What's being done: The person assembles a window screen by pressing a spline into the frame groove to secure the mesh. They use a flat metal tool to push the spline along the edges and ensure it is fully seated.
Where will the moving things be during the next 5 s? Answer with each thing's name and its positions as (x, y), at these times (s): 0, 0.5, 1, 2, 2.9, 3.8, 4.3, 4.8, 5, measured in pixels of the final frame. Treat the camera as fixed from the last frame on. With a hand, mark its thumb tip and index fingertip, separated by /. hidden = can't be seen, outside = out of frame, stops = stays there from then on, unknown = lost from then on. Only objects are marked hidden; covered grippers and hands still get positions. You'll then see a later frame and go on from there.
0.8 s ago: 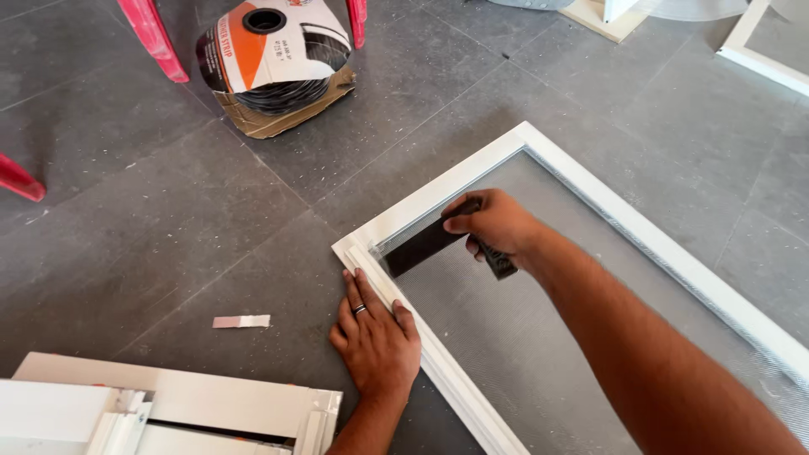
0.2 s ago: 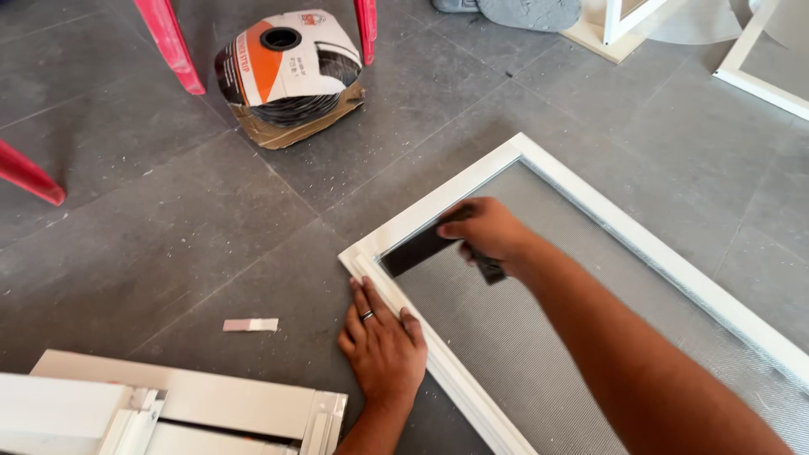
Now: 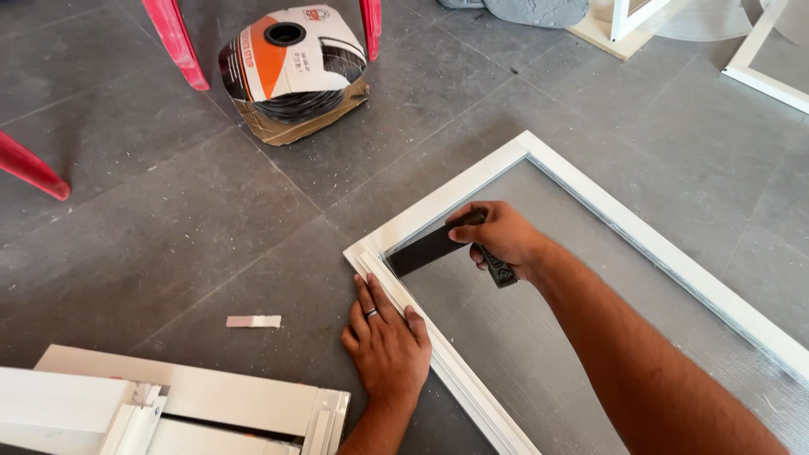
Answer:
dark L-shaped metal tool: (441, 241) (448, 272) (617, 451) outside outside outside outside (557, 400) (551, 399)
left hand: (407, 309)/(366, 276) (405, 308)/(362, 277) (449, 361)/(408, 319) (478, 449)/(489, 393) (493, 450)/(530, 384) (457, 357)/(430, 329) (454, 358)/(425, 322) (472, 362)/(438, 315) (469, 359)/(430, 317)
right hand: (453, 235)/(450, 228) (457, 266)/(459, 258) outside outside outside outside outside (584, 413)/(578, 405) (576, 408)/(569, 400)

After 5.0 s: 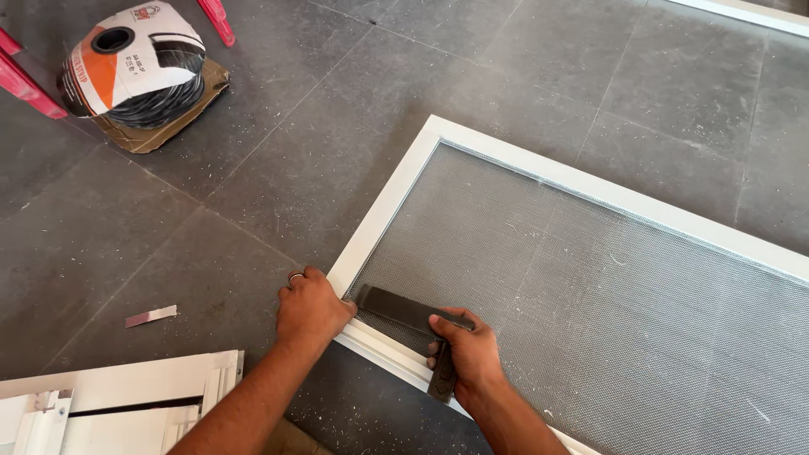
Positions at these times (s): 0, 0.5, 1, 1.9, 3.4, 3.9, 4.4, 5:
dark L-shaped metal tool: (416, 316) (410, 313) (381, 321) (391, 269) (619, 441) (635, 417) (626, 420) (637, 402)
large white-framed mesh window screen: (607, 316) (607, 316) (607, 316) (607, 316) (607, 316) (665, 357) (658, 363) (661, 373)
left hand: (349, 303)/(308, 277) (339, 307)/(319, 275) (331, 307)/(321, 275) (370, 260)/(384, 224) (354, 255)/(350, 234) (335, 301)/(324, 290) (339, 314)/(324, 302) (352, 366)/(340, 355)
right hand: (435, 317)/(435, 313) (425, 313)/(427, 311) (388, 321)/(401, 320) (394, 254)/(402, 258) (649, 427)/(657, 437) (671, 440)/(664, 440) (661, 433)/(647, 434) (657, 417)/(656, 414)

